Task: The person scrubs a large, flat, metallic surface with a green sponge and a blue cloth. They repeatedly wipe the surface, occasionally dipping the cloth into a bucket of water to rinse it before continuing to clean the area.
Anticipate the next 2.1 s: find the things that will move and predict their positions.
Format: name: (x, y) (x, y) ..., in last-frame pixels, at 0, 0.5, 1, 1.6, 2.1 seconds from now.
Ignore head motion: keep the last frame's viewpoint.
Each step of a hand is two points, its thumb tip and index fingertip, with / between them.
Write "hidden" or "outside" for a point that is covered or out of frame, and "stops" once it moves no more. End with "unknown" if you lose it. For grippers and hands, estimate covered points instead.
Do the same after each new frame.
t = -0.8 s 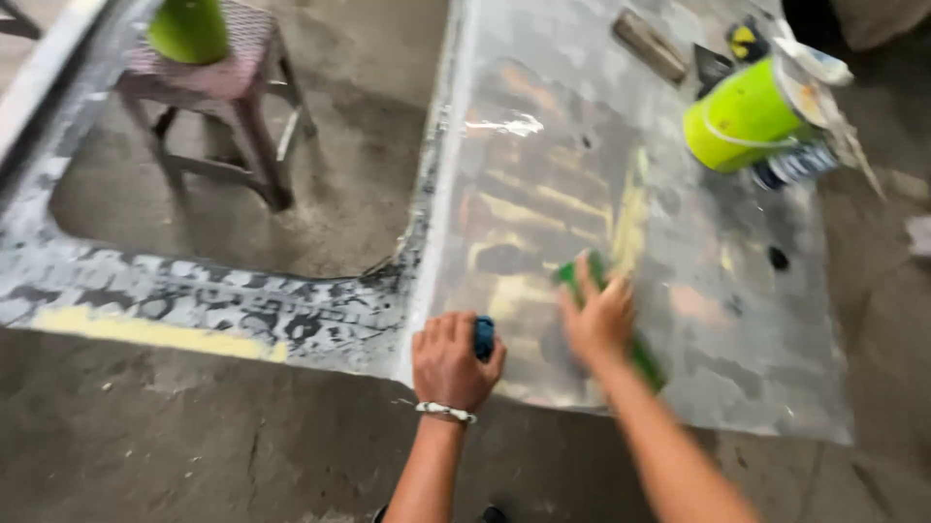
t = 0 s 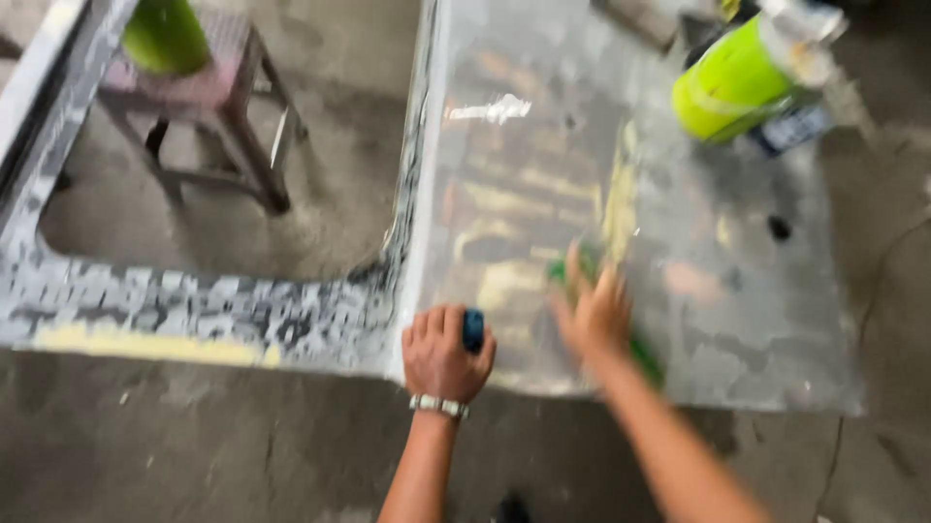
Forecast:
green sanding sponge block: (607, 320) (605, 344) (636, 242) (626, 170) (598, 171)
blue cloth: (470, 330) (493, 330) (607, 264) (665, 144) (523, 225)
left hand: (488, 325)/(466, 311) (506, 332)/(493, 299) (615, 263)/(607, 230) (659, 146)/(654, 129) (533, 228)/(511, 187)
right hand: (552, 301)/(572, 257) (548, 302)/(563, 256) (579, 220)/(588, 177) (605, 128)/(596, 108) (539, 160)/(542, 113)

